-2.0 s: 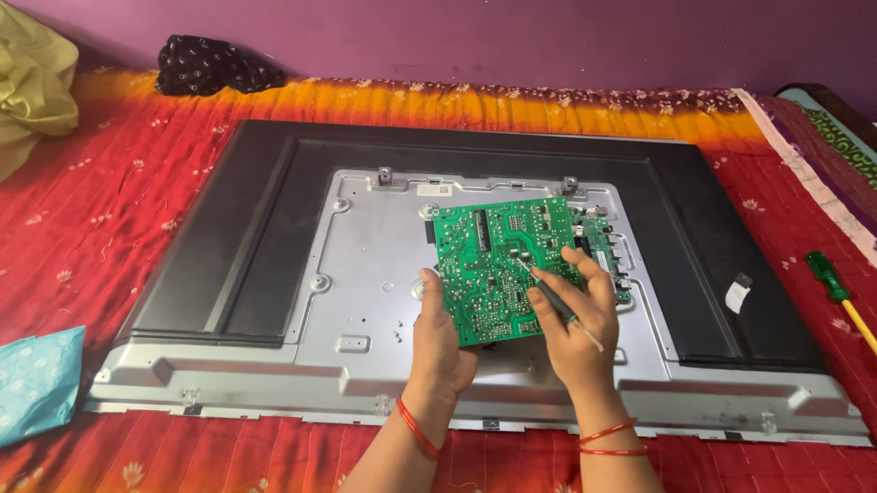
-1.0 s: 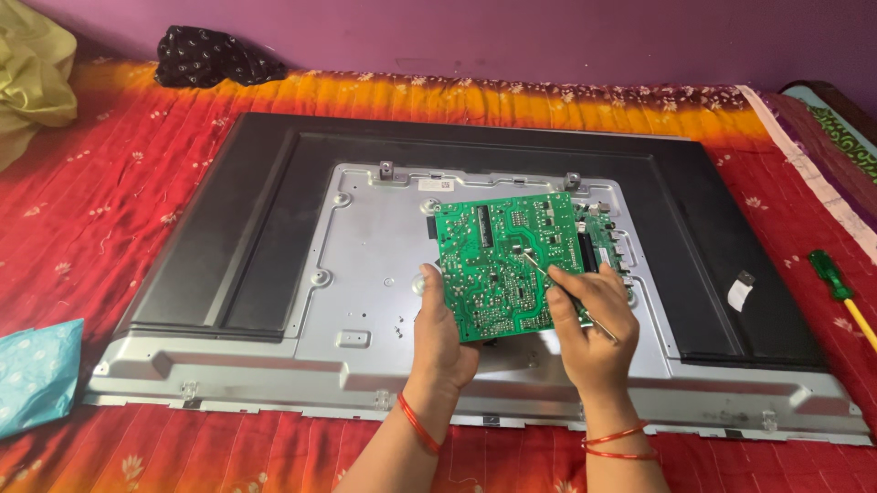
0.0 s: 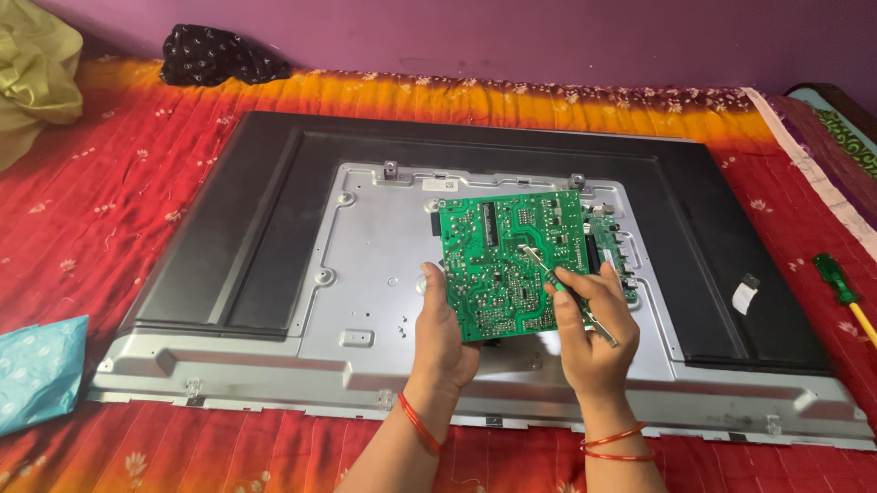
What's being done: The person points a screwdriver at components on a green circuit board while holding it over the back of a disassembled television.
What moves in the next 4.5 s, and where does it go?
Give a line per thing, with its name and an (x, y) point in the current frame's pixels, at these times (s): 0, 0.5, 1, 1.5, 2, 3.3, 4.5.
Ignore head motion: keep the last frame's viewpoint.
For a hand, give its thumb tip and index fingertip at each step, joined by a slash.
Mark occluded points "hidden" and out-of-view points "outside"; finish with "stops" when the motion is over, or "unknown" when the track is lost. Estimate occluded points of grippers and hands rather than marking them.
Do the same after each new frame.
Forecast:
thin metal tool with green grip: (567, 294) (560, 295) (563, 299) (559, 302) (546, 300) (543, 308) (538, 305)
right hand: (558, 291)/(558, 276) (547, 295)/(547, 274) (554, 297)/(549, 277) (547, 300)/(545, 283) (531, 299)/(533, 283) (530, 305)/(530, 285) (526, 305)/(526, 284)

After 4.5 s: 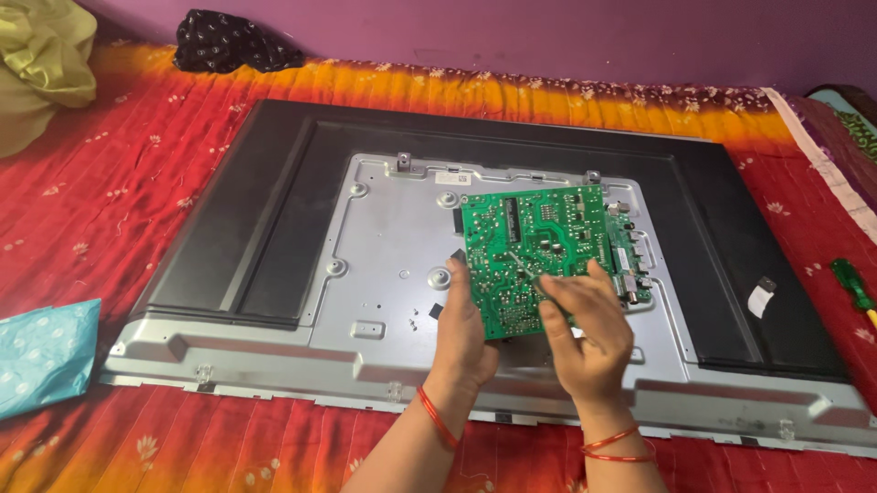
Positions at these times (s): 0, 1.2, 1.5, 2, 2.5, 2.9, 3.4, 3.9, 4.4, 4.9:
green circuit board: (539, 260) (552, 267) (554, 268) (555, 269) (555, 270) (556, 271) stops
thin metal tool with green grip: (555, 301) (540, 312) (545, 311) (538, 303) (548, 311) stops
left hand: (450, 260)/(497, 250) (464, 265)/(511, 258) (466, 264)/(512, 256) (468, 265)/(514, 257) (470, 265)/(515, 258) (471, 265)/(514, 255) (472, 266)/(514, 258) stops
right hand: (542, 301)/(543, 279) (526, 308)/(527, 290) (531, 308)/(534, 290) (525, 302)/(528, 283) (534, 305)/(537, 288) stops

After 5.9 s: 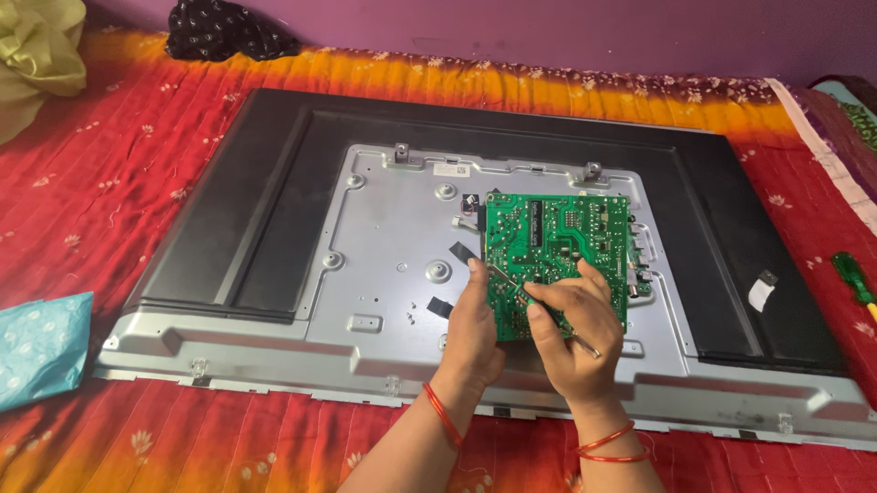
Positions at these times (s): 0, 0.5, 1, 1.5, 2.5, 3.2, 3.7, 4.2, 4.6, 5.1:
green circuit board: (556, 267) (555, 267) (552, 265) (548, 263) (548, 264) (546, 263) (547, 263) (549, 263) (533, 254) (537, 257)
left hand: (472, 262)/(515, 255) (470, 260)/(513, 254) (466, 258)/(510, 252) (463, 259)/(505, 249) (463, 257)/(505, 248) (463, 257)/(504, 249) (464, 259)/(506, 249) (466, 258)/(507, 250) (447, 256)/(490, 249) (453, 256)/(493, 249)

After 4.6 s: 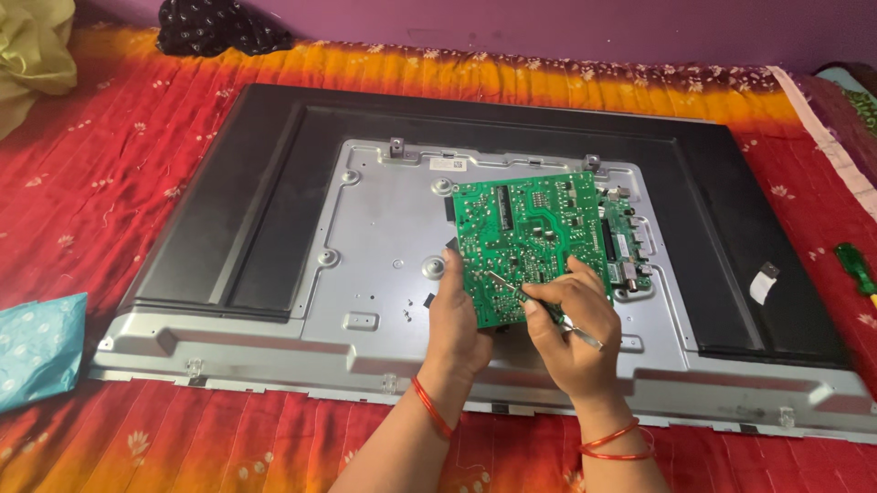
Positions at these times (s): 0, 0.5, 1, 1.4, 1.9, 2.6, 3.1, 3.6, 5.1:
right hand: (531, 301)/(529, 294) (532, 301)/(528, 296) (531, 306)/(527, 299) (544, 300)/(539, 294) stops

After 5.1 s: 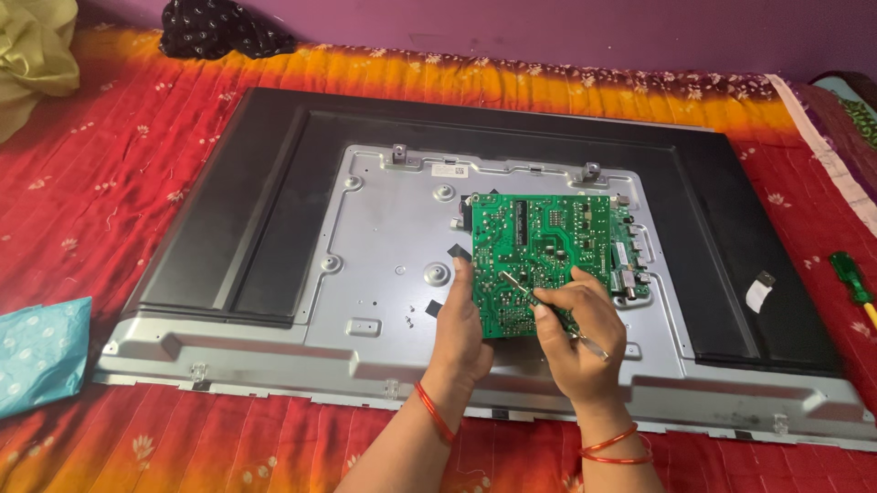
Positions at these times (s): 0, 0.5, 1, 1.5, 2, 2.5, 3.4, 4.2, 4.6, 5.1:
green circuit board: (543, 266) (538, 264) (535, 261) (540, 263) (541, 264) (540, 264) (540, 265) (526, 257) (526, 257) (534, 242)
thin metal tool with green grip: (555, 315) (555, 323) (546, 321) (548, 321) (548, 319) (543, 322) (541, 325) (614, 295) (598, 297) (607, 305)
left hand: (456, 260)/(497, 248) (454, 259)/(492, 246) (449, 258)/(491, 247) (453, 258)/(493, 247) (455, 260)/(497, 249) (454, 260)/(495, 251) (453, 259)/(495, 248) (440, 259)/(485, 251) (439, 258)/(486, 250) (423, 259)/(491, 238)
right hand: (540, 304)/(538, 296) (540, 308)/(539, 304) (532, 312)/(531, 304) (534, 310)/(532, 303) (534, 308)/(532, 301) (529, 312)/(527, 304) (528, 315)/(526, 308) (604, 288)/(607, 274) (593, 292)/(590, 276) (601, 294)/(596, 282)

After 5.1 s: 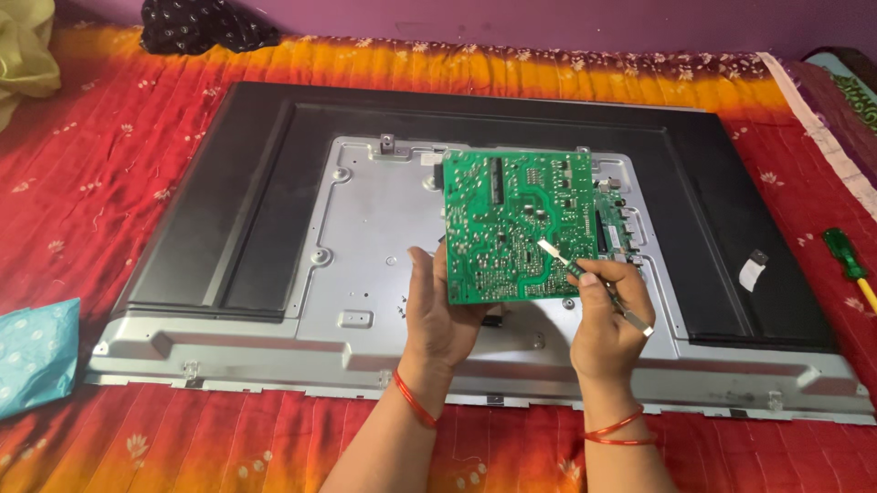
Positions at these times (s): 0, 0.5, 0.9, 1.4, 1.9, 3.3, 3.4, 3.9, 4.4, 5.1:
green circuit board: (519, 226) (528, 219) (508, 223) (507, 223) (507, 223) (506, 223) stops
thin metal tool with green grip: (595, 288) (604, 291) (582, 295) (581, 295) (586, 301) (573, 305) (573, 305) (572, 306) (566, 299) (567, 297)
left hand: (407, 247)/(476, 224) (525, 303)/(525, 253) (519, 295)/(518, 254) (515, 295)/(517, 259) (514, 295)/(514, 257) stops
right hand: (588, 276)/(583, 265) (602, 282)/(599, 270) (577, 285)/(572, 275) (574, 285)/(572, 273) (579, 289)/(575, 279) (562, 294)/(559, 286) (565, 293)/(560, 287) (564, 293)/(559, 287) (554, 289)/(552, 279) (553, 286)/(553, 276)

